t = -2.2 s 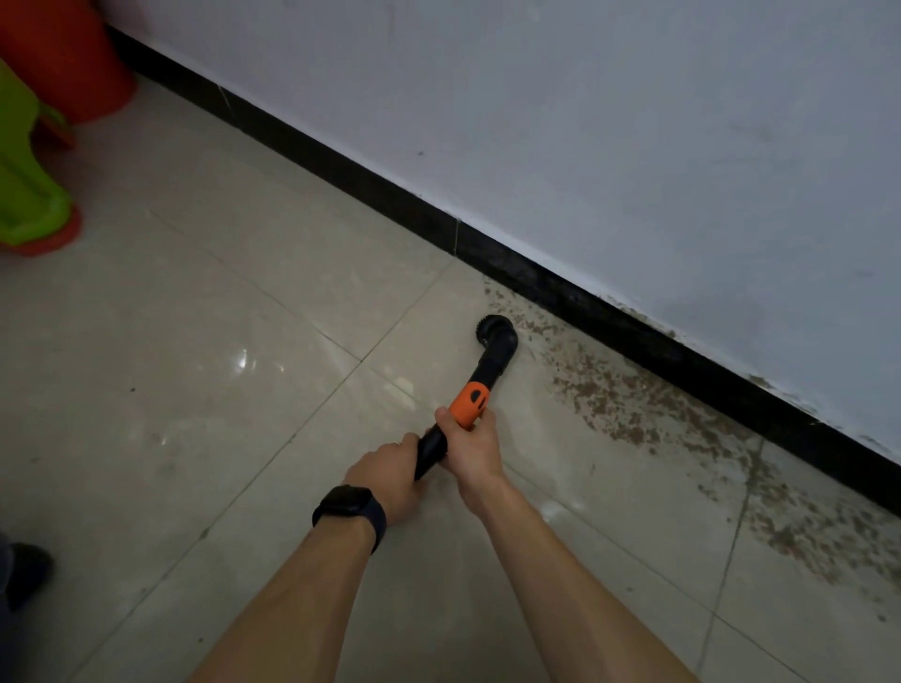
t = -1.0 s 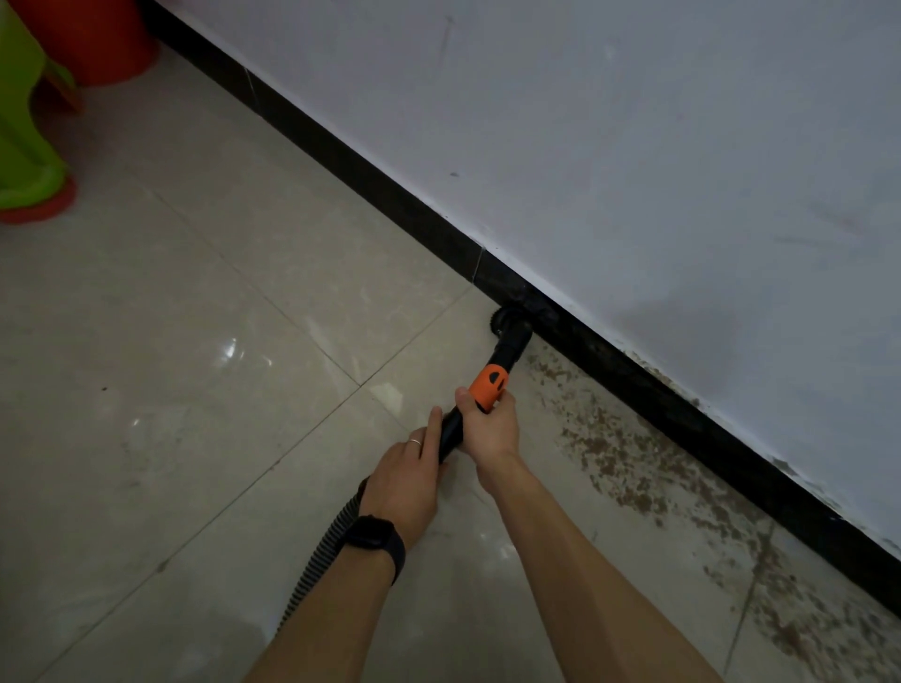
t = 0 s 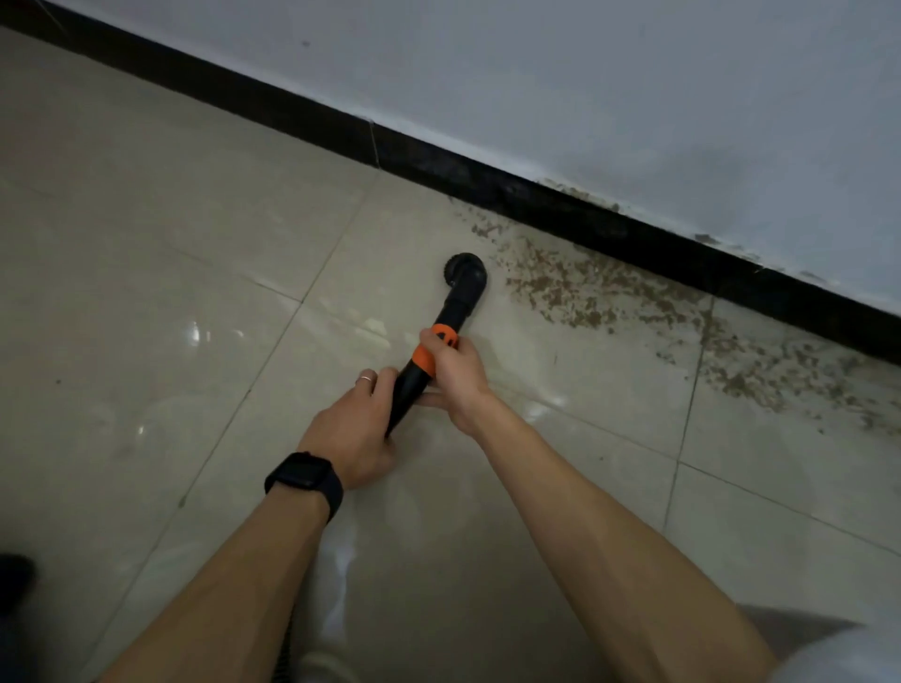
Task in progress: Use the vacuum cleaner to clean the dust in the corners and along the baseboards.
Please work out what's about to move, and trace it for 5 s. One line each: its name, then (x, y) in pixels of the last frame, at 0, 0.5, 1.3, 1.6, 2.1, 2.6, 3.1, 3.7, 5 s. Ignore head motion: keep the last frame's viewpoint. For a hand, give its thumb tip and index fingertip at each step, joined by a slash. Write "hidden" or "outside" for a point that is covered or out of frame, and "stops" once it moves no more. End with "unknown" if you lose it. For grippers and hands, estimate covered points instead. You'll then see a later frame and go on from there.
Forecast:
black and orange vacuum wand with brush nozzle and hose: (438, 342) (466, 388) (467, 347) (466, 336) (459, 307) (450, 282) (426, 253) (456, 310) (480, 327)
left hand: (389, 434)/(394, 385) (421, 456)/(423, 409) (423, 413)/(418, 379) (425, 400)/(421, 367) (422, 370)/(417, 338) (413, 350)/(404, 329) (391, 339)/(374, 323) (413, 397)/(397, 374) (424, 408)/(408, 386)
right hand: (421, 334)/(428, 344) (453, 381)/(454, 393) (451, 341)/(454, 351) (452, 332)/(453, 344) (445, 301)/(446, 316) (435, 275)/(437, 293) (405, 247)/(422, 263) (438, 303)/(449, 321) (460, 313)/(470, 330)

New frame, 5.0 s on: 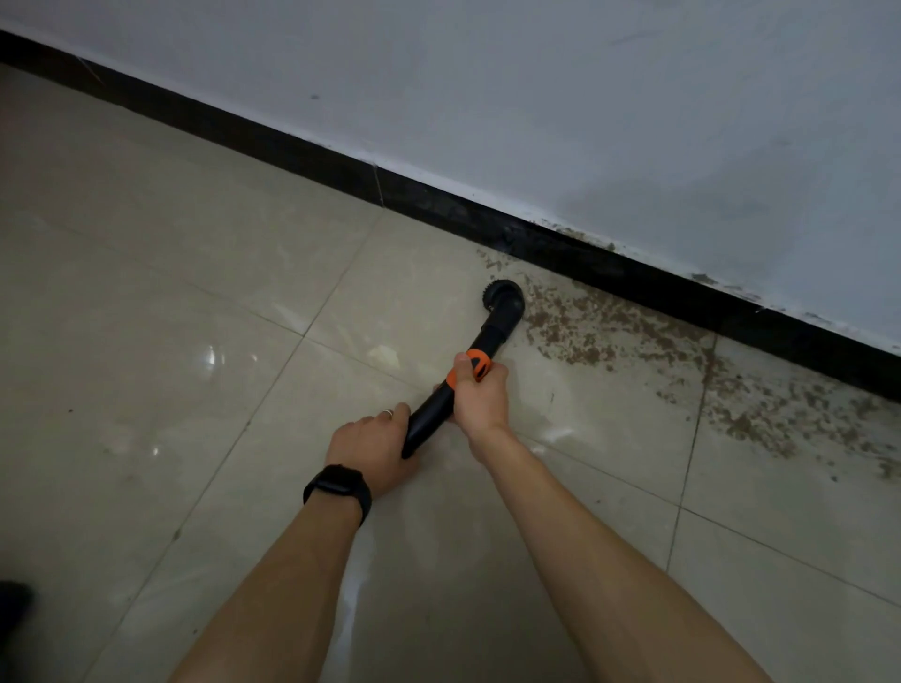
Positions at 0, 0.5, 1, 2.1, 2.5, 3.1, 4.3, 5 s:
black and orange vacuum wand with brush nozzle and hose: (474, 363) (474, 328) (438, 305) (447, 412) (477, 445) (470, 449) (480, 431) (501, 368)
left hand: (416, 445)/(402, 422) (416, 404)/(410, 380) (369, 380)/(374, 362) (355, 472)/(369, 451) (375, 504)/(385, 486) (385, 530)/(389, 510) (448, 492)/(435, 459) (474, 426)/(453, 416)
right hand: (454, 350)/(465, 366) (459, 322)/(465, 333) (425, 299)/(433, 311) (433, 401)/(443, 413) (462, 429)/(471, 450) (455, 433)/(469, 454) (479, 405)/(480, 407) (477, 377)/(482, 371)

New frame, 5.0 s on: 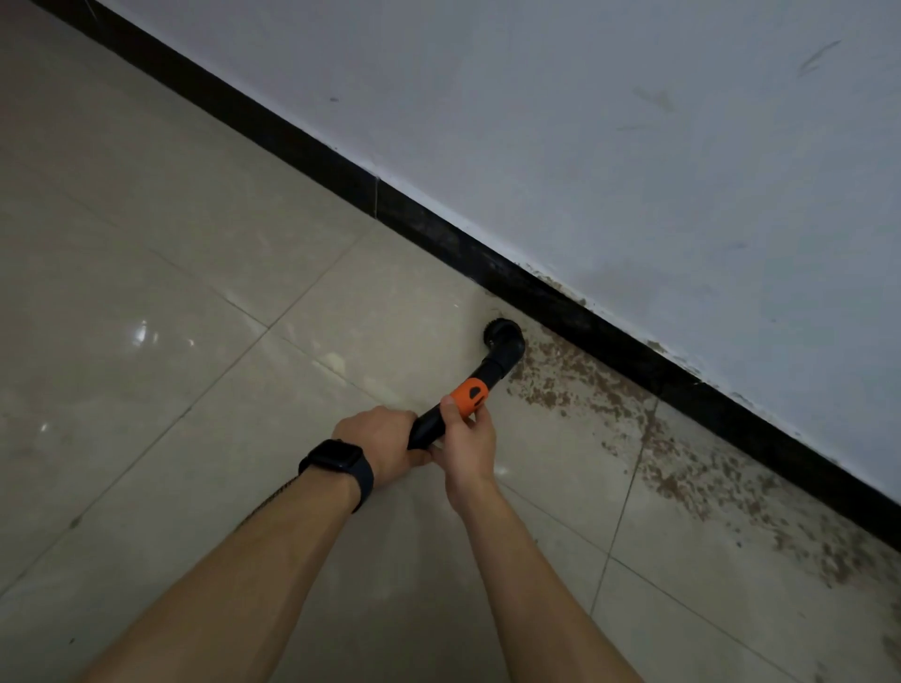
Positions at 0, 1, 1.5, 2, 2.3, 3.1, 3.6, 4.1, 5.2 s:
black and orange vacuum wand with brush nozzle and hose: (469, 396) (446, 342) (443, 398) (421, 470) (453, 485) (465, 433) (477, 408) (490, 382) (482, 436)
left hand: (434, 448)/(413, 435) (382, 419)/(381, 380) (350, 482)/(357, 452) (295, 552)/(327, 504) (326, 565)/(352, 515) (365, 495)/(394, 452) (392, 464)/(414, 424) (401, 436)/(428, 391) (398, 556)/(395, 527)
right hand: (443, 400)/(448, 395) (425, 347)/(429, 349) (431, 384)/(433, 397) (410, 456)/(406, 468) (445, 472)/(441, 480) (452, 416)/(453, 431) (454, 401)/(470, 407) (467, 378)/(478, 384) (455, 431)/(473, 437)

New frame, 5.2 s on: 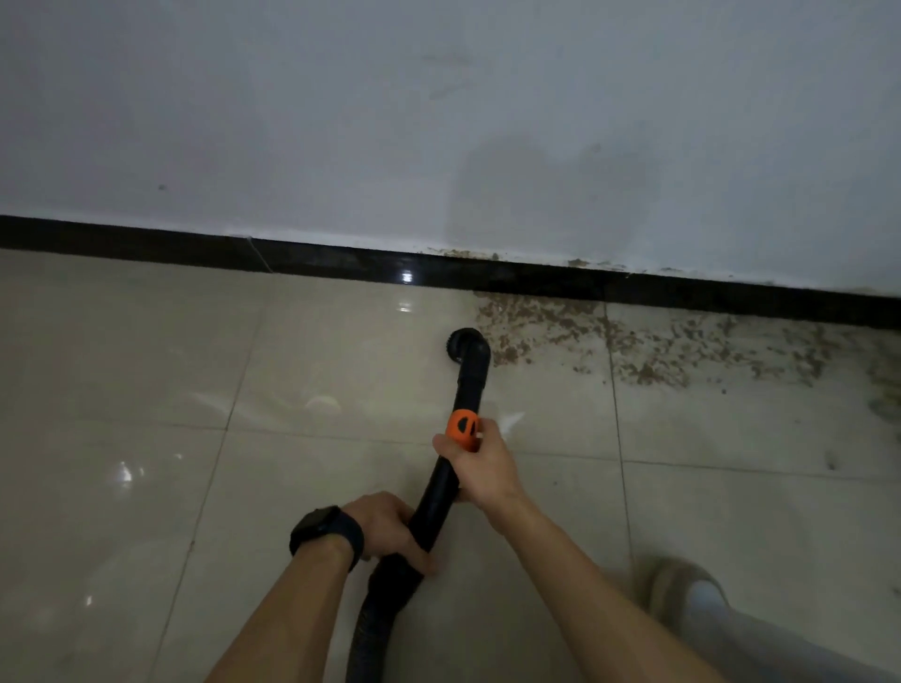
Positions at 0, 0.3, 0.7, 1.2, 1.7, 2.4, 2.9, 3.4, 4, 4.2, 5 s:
black and orange vacuum wand with brush nozzle and hose: (462, 428) (501, 460) (511, 470) (480, 492) (541, 493) (533, 454) (502, 434) (499, 409) (494, 382) (490, 376) (485, 425)
left hand: (437, 572)/(427, 544) (464, 606)/(453, 576) (477, 603)/(455, 560) (433, 641)/(419, 600) (496, 630)/(475, 583) (492, 574)/(470, 537) (471, 551)/(453, 526) (468, 509)/(458, 466) (456, 473)/(450, 425) (450, 466)/(445, 418) (439, 521)/(436, 481)
right hand: (436, 436)/(456, 432) (474, 468)/(492, 464) (481, 478)/(499, 473) (452, 502)/(470, 496) (516, 491)/(530, 495) (507, 460)/(510, 463) (480, 439)/(486, 436) (479, 413)/(483, 410) (473, 386)/(477, 385) (471, 379)/(474, 381) (457, 423)/(470, 428)

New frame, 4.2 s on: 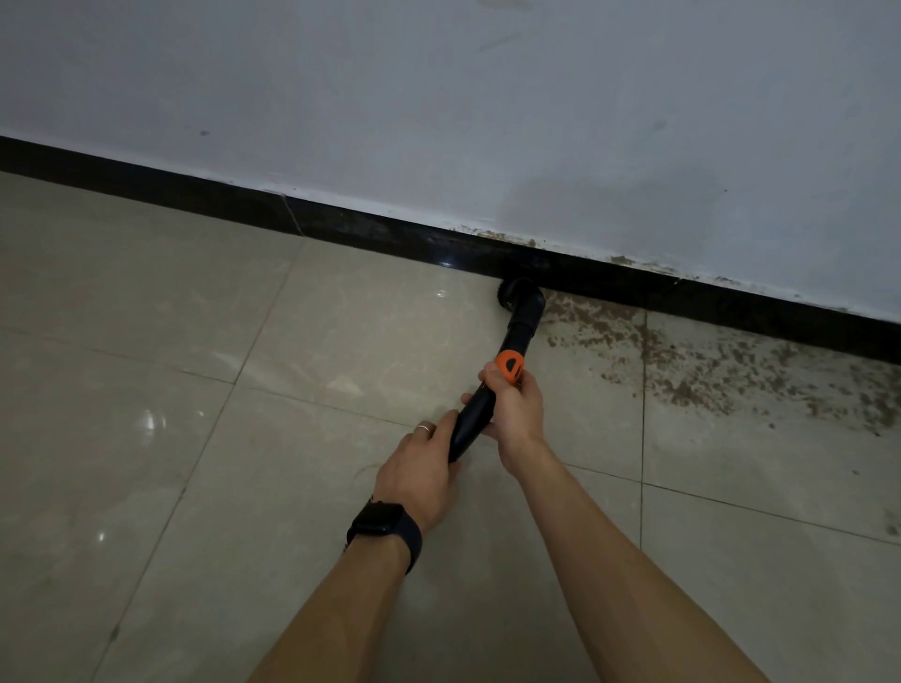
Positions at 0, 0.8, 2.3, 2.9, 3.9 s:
black and orange vacuum wand with brush nozzle and hose: (508, 366) (495, 418) (536, 390) (532, 365) (563, 471)
left hand: (452, 455)/(454, 404) (431, 510)/(435, 468) (474, 477)/(480, 433) (477, 447)/(478, 394) (476, 560)/(492, 508)
right hand: (488, 367)/(490, 371) (465, 411)/(479, 418) (513, 389)/(519, 393) (511, 364)/(517, 368) (530, 459)/(532, 465)

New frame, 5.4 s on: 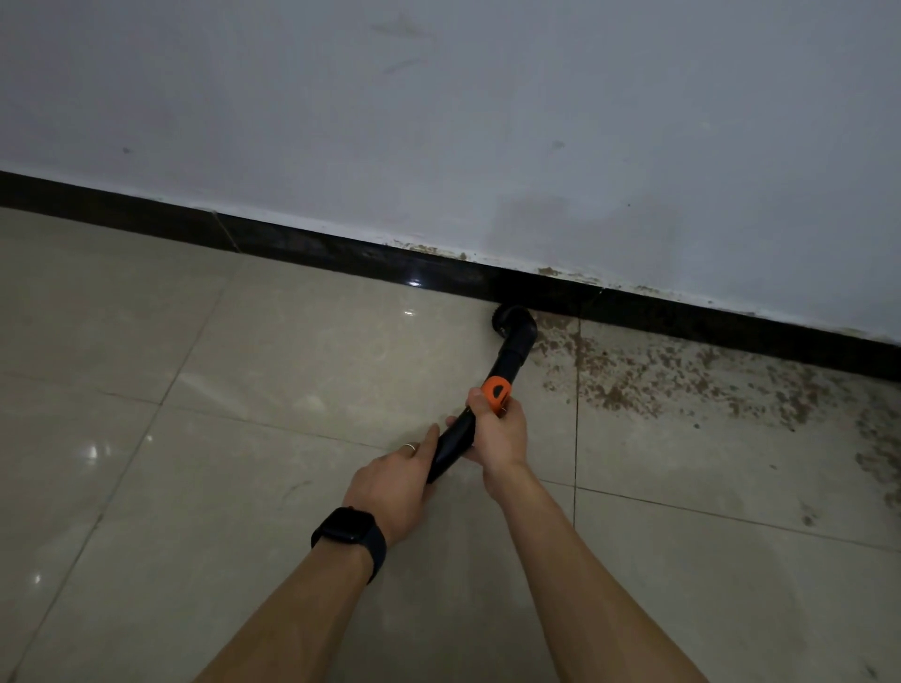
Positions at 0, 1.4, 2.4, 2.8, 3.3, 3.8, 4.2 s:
black and orange vacuum wand with brush nozzle and hose: (494, 394) (513, 475) (504, 421) (507, 403) (495, 375) (518, 399) (551, 473)
left hand: (429, 474)/(436, 412) (409, 539)/(439, 480) (418, 497)/(438, 437) (426, 482)/(444, 423) (427, 462)/(438, 413) (461, 479)/(460, 444) (507, 550)/(491, 520)
right hand: (473, 392)/(478, 396) (482, 466)/(489, 472) (471, 414)/(479, 420) (481, 405)/(486, 409) (468, 376)/(485, 384) (493, 399)/(503, 407) (524, 473)/(540, 480)

